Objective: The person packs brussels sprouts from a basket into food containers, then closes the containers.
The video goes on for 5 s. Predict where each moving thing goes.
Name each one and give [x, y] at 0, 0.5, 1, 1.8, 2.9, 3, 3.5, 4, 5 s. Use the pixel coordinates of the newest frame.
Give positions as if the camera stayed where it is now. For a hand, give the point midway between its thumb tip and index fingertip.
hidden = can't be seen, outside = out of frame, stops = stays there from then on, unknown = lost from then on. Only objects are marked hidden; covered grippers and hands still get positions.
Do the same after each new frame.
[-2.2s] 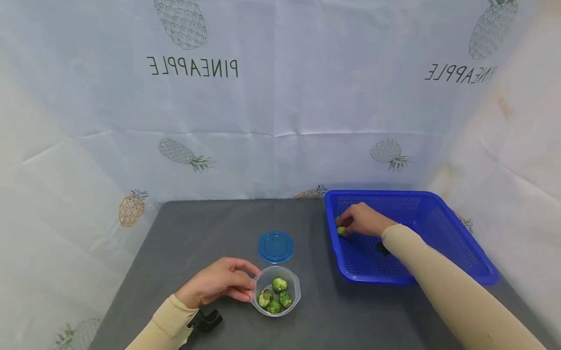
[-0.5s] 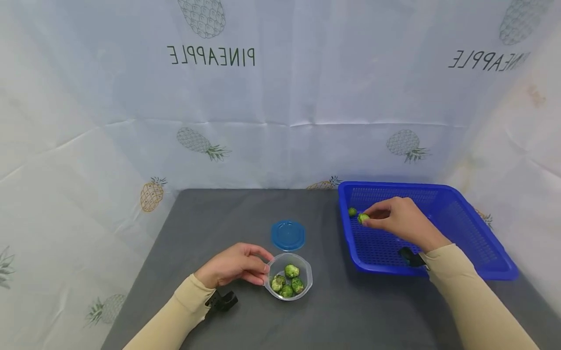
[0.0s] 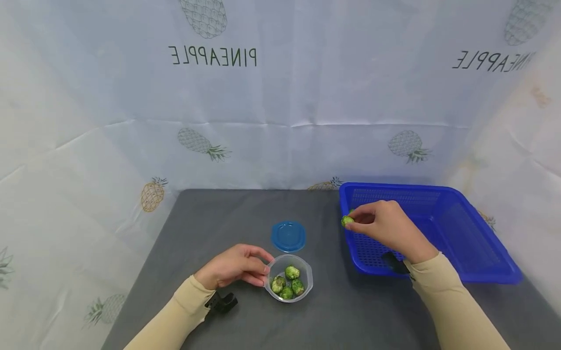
light green brussels sprout: [347, 222] [298, 243] [284, 262] [279, 270] stops
right hand: [348, 227] [296, 251] [282, 270] [295, 256] [355, 213] [354, 214] [353, 217] [353, 217] [358, 225]

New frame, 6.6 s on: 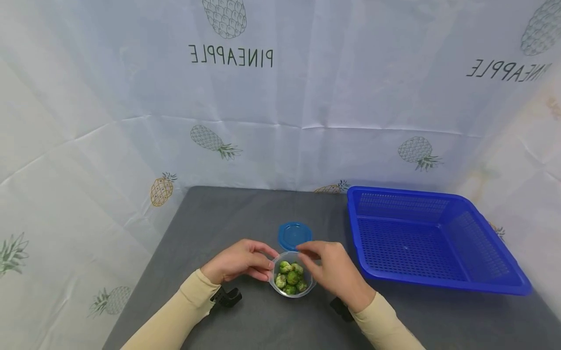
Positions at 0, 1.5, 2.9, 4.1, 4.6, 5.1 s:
round blue plastic lid: [295, 236] [292, 232] [291, 266] [291, 271] [288, 262] [289, 256]
clear plastic food container: [292, 275] [292, 275] [292, 275] [291, 274] [288, 266] [289, 260]
left hand: [275, 265] [275, 231] [272, 257] [274, 267] [272, 259] [274, 253]
right hand: [297, 257] [312, 235] [308, 260] [305, 265] [302, 256] [303, 250]

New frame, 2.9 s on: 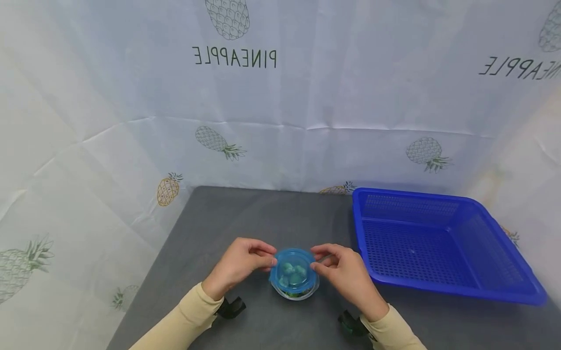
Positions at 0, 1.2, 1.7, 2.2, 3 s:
clear plastic food container: [294, 280] [294, 277] [292, 268] [293, 262] [294, 262]
right hand: [311, 263] [308, 267] [305, 258] [307, 252] [305, 253]

